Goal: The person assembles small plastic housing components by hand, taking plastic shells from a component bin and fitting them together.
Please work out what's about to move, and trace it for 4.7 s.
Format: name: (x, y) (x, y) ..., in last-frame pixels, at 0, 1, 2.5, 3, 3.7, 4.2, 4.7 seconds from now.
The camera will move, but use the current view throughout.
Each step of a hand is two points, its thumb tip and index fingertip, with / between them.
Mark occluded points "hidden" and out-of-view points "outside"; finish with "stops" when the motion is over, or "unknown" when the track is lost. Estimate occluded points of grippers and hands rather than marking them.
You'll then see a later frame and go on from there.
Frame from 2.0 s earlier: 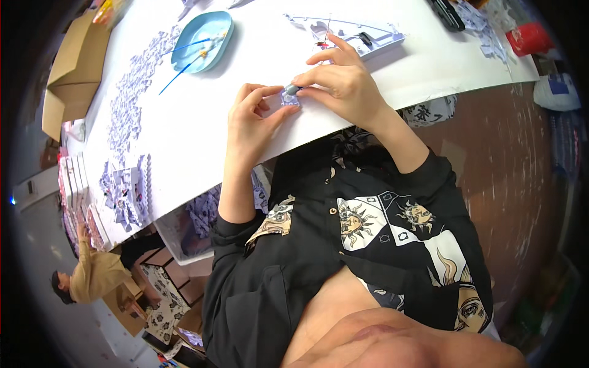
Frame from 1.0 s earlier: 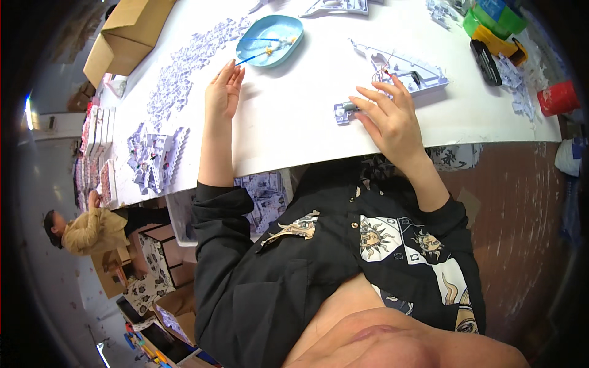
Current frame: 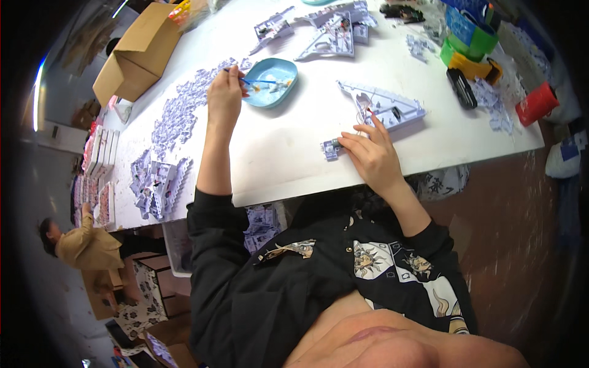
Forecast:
small lavender gearbox cover: hidden hidden hidden hidden hidden (431, 54) (385, 54)
blue grease brush: (257, 81) (328, 141) (320, 143) (246, 91) (254, 98) stops
left hand: (236, 67)/(243, 78) (321, 135)/(319, 141) (315, 138)/(316, 141) (230, 88)/(244, 92) (237, 160)/(219, 147) (237, 164)/(216, 150) (272, 160)/(266, 141)
right hand: (349, 149)/(343, 139) (340, 143)/(339, 137) (341, 143)/(341, 137) (343, 140)/(344, 139) (344, 146)/(342, 135) (432, 64)/(432, 56) (393, 58)/(387, 55)

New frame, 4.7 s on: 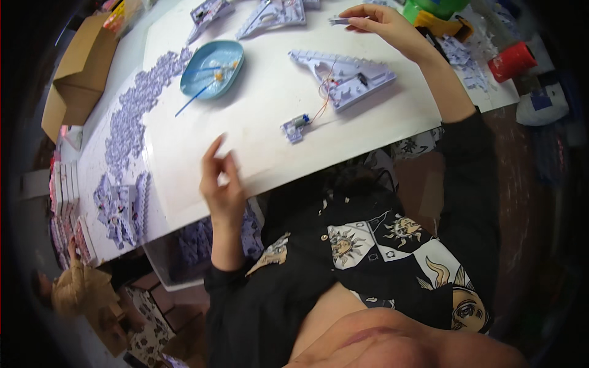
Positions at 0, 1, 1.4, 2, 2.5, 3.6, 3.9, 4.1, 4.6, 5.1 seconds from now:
triangular lavender plastic housing: (346, 78) (346, 78) (346, 78) (346, 78) (346, 78) (346, 78) (346, 78) (346, 78) (346, 78) (302, 108)
small wired motor: (300, 121) (300, 121) (300, 121) (304, 118) (310, 117) hidden hidden hidden hidden (249, 80)
small lavender gearbox base: (293, 132) (293, 132) (293, 132) (296, 130) (302, 128) (297, 132) (275, 117) (275, 120) (277, 114) (232, 81)
small lavender gearbox cover: (340, 21) (271, 127) (269, 129) (272, 128) (285, 122) (295, 125) (273, 112) (273, 115) (274, 110) (232, 75)
left hand: (230, 157)/(219, 137) (273, 146)/(260, 120) (270, 145)/(256, 119) (273, 144)/(263, 118) (279, 140)/(282, 116) (283, 139)/(295, 124) (273, 119)/(273, 101) (279, 127)/(275, 111) (273, 122)/(272, 106) (233, 92)/(231, 67)
right hand: (350, 24)/(342, 22) (320, 109)/(315, 103) (320, 117)/(318, 113) (318, 118)/(317, 118) (322, 119)/(321, 118) (311, 126)/(310, 118) (288, 116)/(292, 104) (288, 118)/(287, 107) (290, 117)/(291, 108) (344, 102)/(342, 84)

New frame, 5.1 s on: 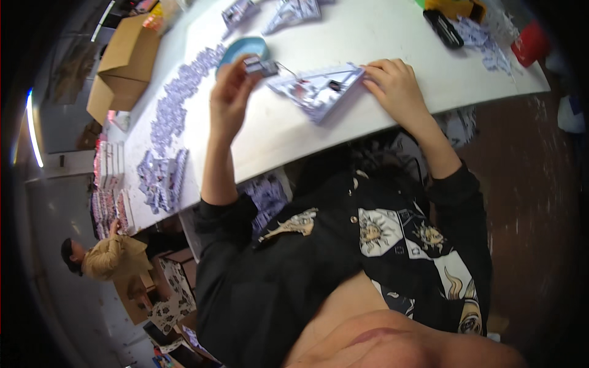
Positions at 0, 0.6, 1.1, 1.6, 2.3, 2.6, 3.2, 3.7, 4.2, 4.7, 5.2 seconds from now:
triangular lavender plastic housing: (319, 90) (288, 102) (292, 95) (291, 92) (288, 95) (281, 104) (198, 158) stops
small wired motor: (270, 67) (298, 113) hidden hidden hidden hidden hidden hidden hidden hidden hidden
small lavender gearbox base: (255, 68) (286, 116) hidden hidden hidden hidden hidden hidden hidden hidden hidden
small lavender gearbox cover: (255, 63) (284, 110) (294, 113) (295, 109) (283, 107) hidden hidden hidden hidden hidden hidden
triangular lavender plastic housing: (294, 13) (294, 13) (294, 13) (294, 13) (294, 13) (294, 13) (294, 13) (294, 13) (294, 13) (316, 12) (343, 95)
left hand: (256, 78)/(253, 57) (283, 120)/(279, 94) (300, 119)/(294, 99) (297, 116)/(289, 98) (312, 137)/(297, 120) (276, 143)/(268, 136) (193, 189)/(187, 180) (179, 194)/(173, 186) (263, 133)/(258, 120) (264, 139)/(262, 127) (283, 114)/(283, 101)
right hand: (367, 86)/(363, 69) (314, 131)/(314, 120) (316, 133)/(320, 122) (312, 136)/(317, 124) (323, 111)/(321, 98) (339, 99)/(337, 92) (339, 103)/(337, 98) (335, 108)/(334, 103) (318, 52)/(318, 39) (342, 18)/(340, 11) (388, 85)/(382, 82)

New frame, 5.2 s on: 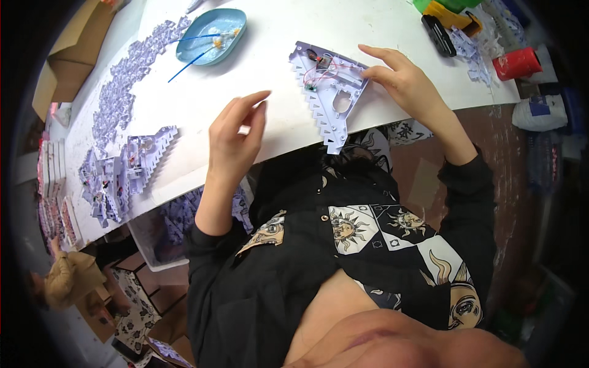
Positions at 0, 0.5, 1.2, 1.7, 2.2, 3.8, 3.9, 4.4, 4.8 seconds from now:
triangular lavender plastic housing: (329, 89) (338, 80) (336, 63) (335, 61) (320, 70) (325, 49) (331, 33) (325, 61) (325, 61)
small wired motor: (323, 63) (300, 59) (293, 59) (289, 60) (276, 62) (299, 67) (313, 58) (312, 69) (312, 70)
left hand: (259, 106)/(261, 90) (306, 63)/(308, 51) (297, 67)/(300, 58) (297, 57)/(292, 54) (284, 42)/(282, 43) (330, 113)/(320, 85) (339, 102)/(329, 75) (166, 36)/(163, 31) (184, 31)/(179, 24)
right hand: (376, 83)/(371, 79) (351, 141)/(345, 134) (312, 84)/(319, 71) (315, 78)/(320, 69) (321, 58)/(318, 51) (307, 73)/(305, 58) (324, 63)/(320, 49) (320, 75)/(318, 62) (321, 77)/(319, 65)

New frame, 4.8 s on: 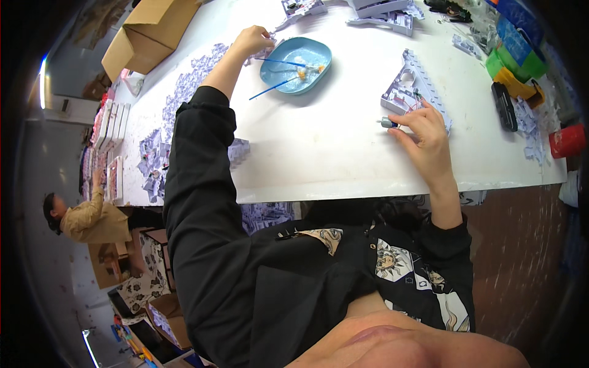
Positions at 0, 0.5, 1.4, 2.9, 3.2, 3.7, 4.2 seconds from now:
blue grease brush: (276, 86) (276, 86) (276, 86) (347, 161) (341, 156) (339, 155) (344, 154)
small wired motor: (387, 122) (376, 125) (361, 148) (355, 150) stops
small lavender gearbox base: (271, 42) (340, 125) (351, 153) stops
left hand: (272, 45)/(267, 36) (323, 132)/(343, 111) (338, 157)/(347, 125) (344, 161)/(345, 158) (337, 153)/(337, 154) (337, 151)/(338, 152) (346, 156)/(345, 152)
right hand: (394, 131)/(394, 119) (384, 135)/(385, 123) (373, 153)/(373, 147) (365, 153)/(367, 148) stops

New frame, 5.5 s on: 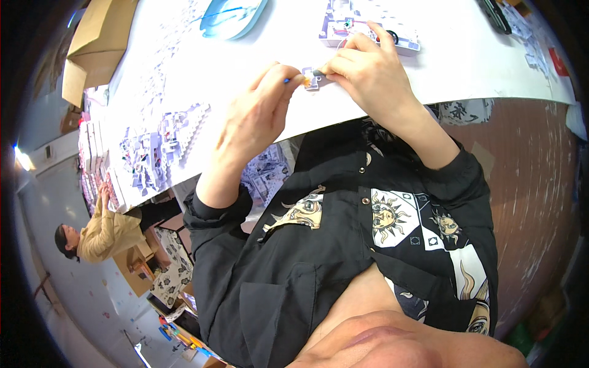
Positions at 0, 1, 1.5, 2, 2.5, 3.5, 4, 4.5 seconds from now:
blue grease brush: (295, 80) (216, 34) stops
small wired motor: (318, 73) (327, 66) (327, 66) (327, 66) (327, 66) (327, 66) (327, 66) (315, 61)
small lavender gearbox base: (312, 80) (324, 81) (324, 81) (324, 81) (324, 81) (324, 81) (324, 81) (313, 75)
small lavender gearbox cover: hidden hidden hidden hidden outside (312, 65) (297, 78) (278, 71)
left hand: (299, 84)/(297, 78) (171, 83)/(145, 81) (183, 42)/(178, 34) (238, 35)/(233, 10) (270, 113)/(258, 91) (301, 77)/(308, 44) (295, 87)/(294, 60) (289, 89)/(266, 62)
right hand: (332, 76)/(330, 69) (379, 55)/(377, 27) (386, 97)/(381, 72) (408, 18)/(408, 3) outside (316, 50)/(301, 48) (300, 60)/(289, 48) (324, 55)/(315, 48)

